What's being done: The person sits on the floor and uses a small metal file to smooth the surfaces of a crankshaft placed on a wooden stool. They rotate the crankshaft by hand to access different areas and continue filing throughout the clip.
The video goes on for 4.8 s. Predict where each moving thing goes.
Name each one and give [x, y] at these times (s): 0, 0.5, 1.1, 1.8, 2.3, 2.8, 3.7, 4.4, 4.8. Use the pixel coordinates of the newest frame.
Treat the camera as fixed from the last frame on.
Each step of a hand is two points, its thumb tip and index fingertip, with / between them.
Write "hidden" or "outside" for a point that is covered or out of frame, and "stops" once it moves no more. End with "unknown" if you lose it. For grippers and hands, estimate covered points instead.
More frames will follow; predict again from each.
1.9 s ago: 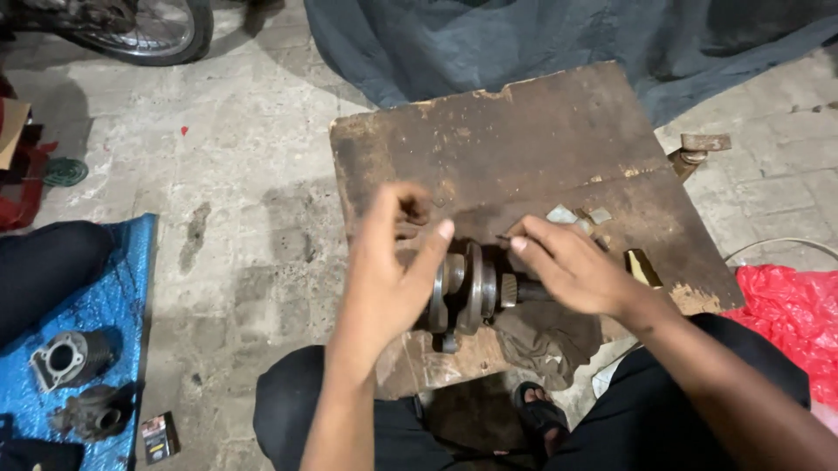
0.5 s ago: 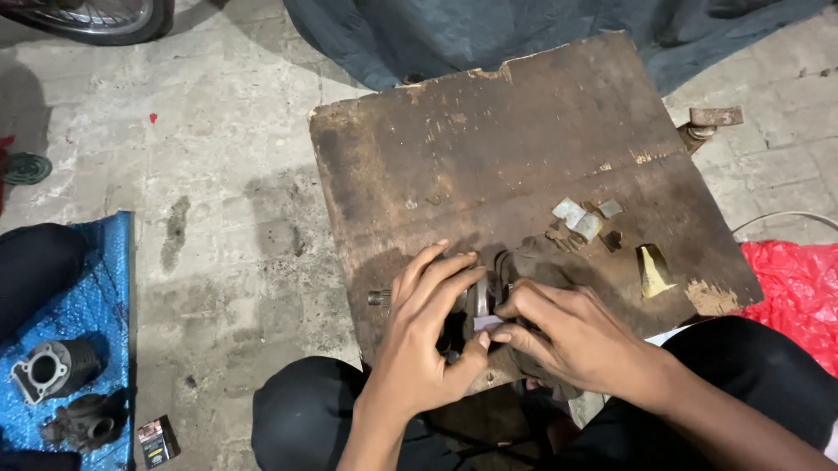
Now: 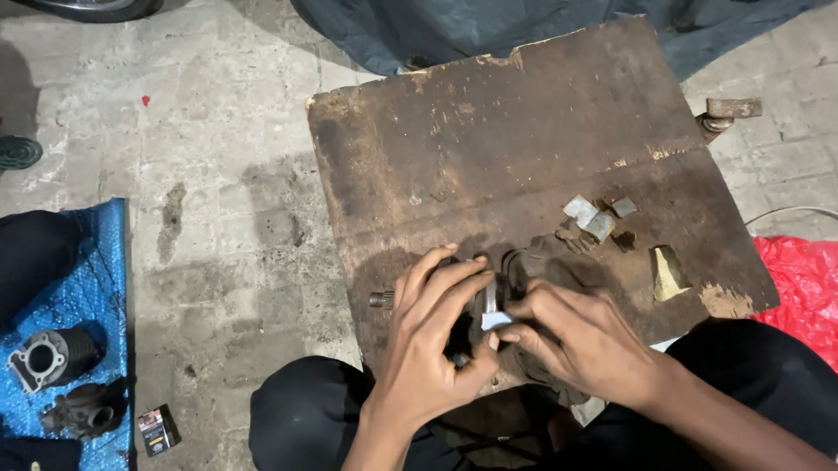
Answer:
steel crankshaft: [477, 304] [477, 303] [474, 303] [476, 307] [471, 310] [472, 306] [471, 326] [468, 328] [466, 311]
small flat metal file: [496, 319] [502, 330] [499, 332] [500, 328] [498, 325] [502, 329] [500, 296] [503, 263] [503, 258]
left hand: [491, 343]/[491, 281] [496, 351]/[492, 281] [497, 349]/[490, 284] [500, 344]/[490, 284] [491, 347]/[479, 271] [442, 306]/[445, 254] [468, 360]/[447, 280] [465, 357]/[460, 264] [458, 350]/[432, 256]
right hand: [508, 336]/[520, 319] [510, 343]/[513, 324] [511, 346]/[509, 323] [512, 342]/[512, 323] [510, 336]/[515, 317] [512, 341]/[522, 314] [513, 305]/[506, 295] [503, 338]/[488, 273] [508, 348]/[491, 266]

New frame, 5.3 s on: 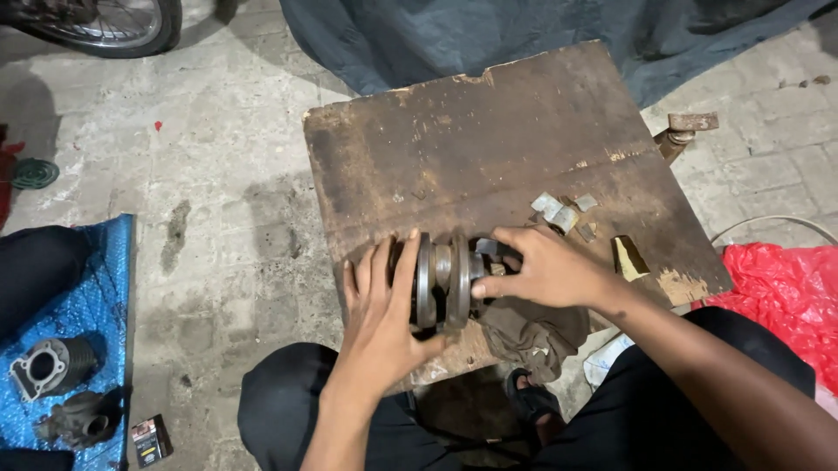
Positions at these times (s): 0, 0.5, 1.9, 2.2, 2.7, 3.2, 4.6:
steel crankshaft: [443, 279] [443, 268] [457, 238] [460, 240] [464, 240] [466, 240] [447, 242]
small flat metal file: [486, 246] [494, 222] hidden hidden hidden [484, 270] [470, 250]
left hand: [453, 341]/[412, 232] [441, 317]/[412, 218] [390, 239]/[426, 195] [479, 240]/[446, 184] [448, 218]/[453, 195] [464, 222]/[455, 195] [462, 257]/[455, 187]
right hand: [477, 290]/[498, 262] [472, 258]/[507, 255] [448, 331]/[442, 303] [405, 329]/[414, 320] [493, 287]/[493, 273] [492, 281]/[494, 275] [478, 250]/[491, 249]

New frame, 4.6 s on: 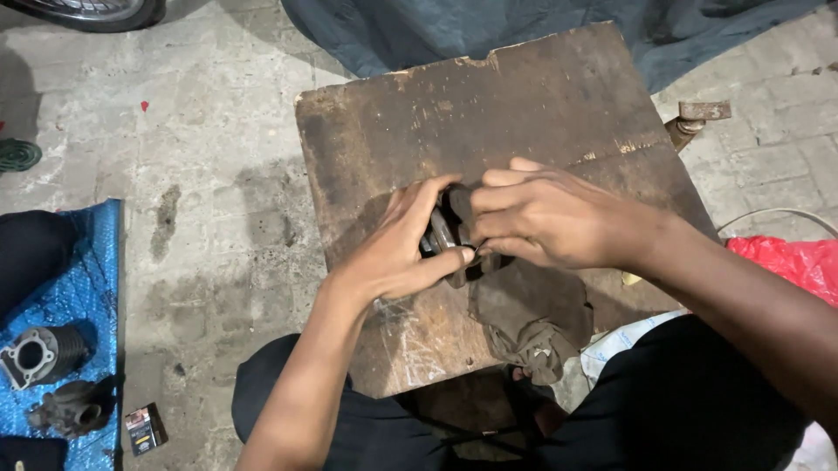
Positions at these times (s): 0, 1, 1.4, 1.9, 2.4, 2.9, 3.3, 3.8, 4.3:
steel crankshaft: [452, 238] [466, 234] [471, 235] [469, 223] stops
small flat metal file: [477, 247] [492, 229] [534, 201] [515, 259] [485, 251] [481, 250] [481, 245] [480, 243] [477, 238]
left hand: [468, 255]/[462, 179] [477, 242]/[469, 180] [478, 258]/[473, 184] [465, 211]/[454, 174] [469, 279]/[465, 183] [474, 269]/[463, 207] [478, 262]/[462, 208] stops
right hand: [485, 248]/[499, 247] [504, 224]/[508, 225] [550, 207]/[542, 201] [514, 272]/[516, 251] [490, 266]/[514, 248] [495, 259]/[507, 249] [490, 257]/[505, 241] [495, 244]/[500, 240] [498, 239]/[488, 238]

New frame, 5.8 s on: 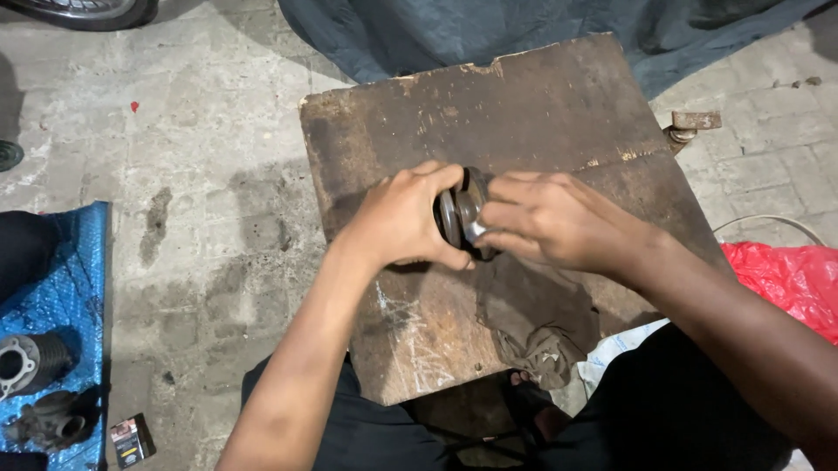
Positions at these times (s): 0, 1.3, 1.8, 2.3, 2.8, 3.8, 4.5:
steel crankshaft: [458, 217] [458, 202] [454, 192] [469, 230] [471, 242] stops
small flat metal file: [477, 232] [489, 171] [503, 151] [491, 189] [494, 196] [510, 268] [506, 246]
left hand: [463, 258]/[458, 198] [461, 251]/[450, 166] [454, 244]/[442, 148] [436, 281]/[454, 181] [443, 289]/[458, 193] [447, 287]/[455, 202] [451, 290]/[457, 201]
right hand: [486, 234]/[494, 227] [474, 220]/[485, 165] [467, 177]/[483, 162] [499, 286]/[508, 198] [508, 281]/[512, 214] [513, 278]/[505, 270] [510, 251]/[495, 246]

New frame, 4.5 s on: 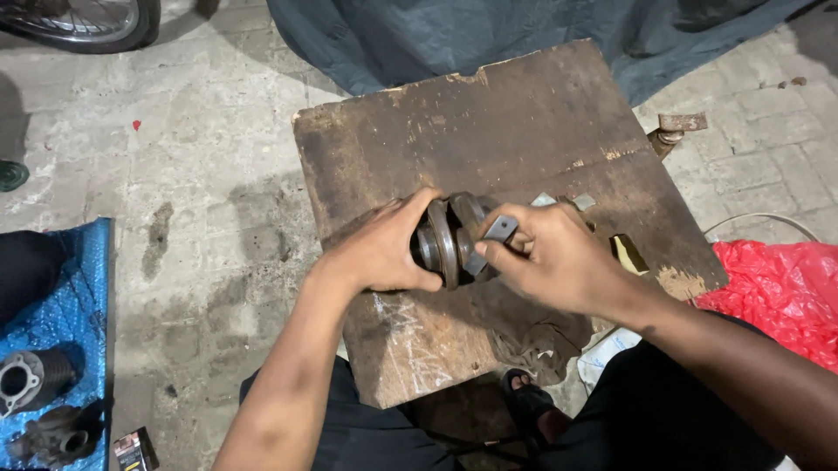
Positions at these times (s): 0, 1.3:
small flat metal file: [490, 243] [471, 234]
right hand: [494, 248]/[480, 244] [472, 249]/[499, 265]

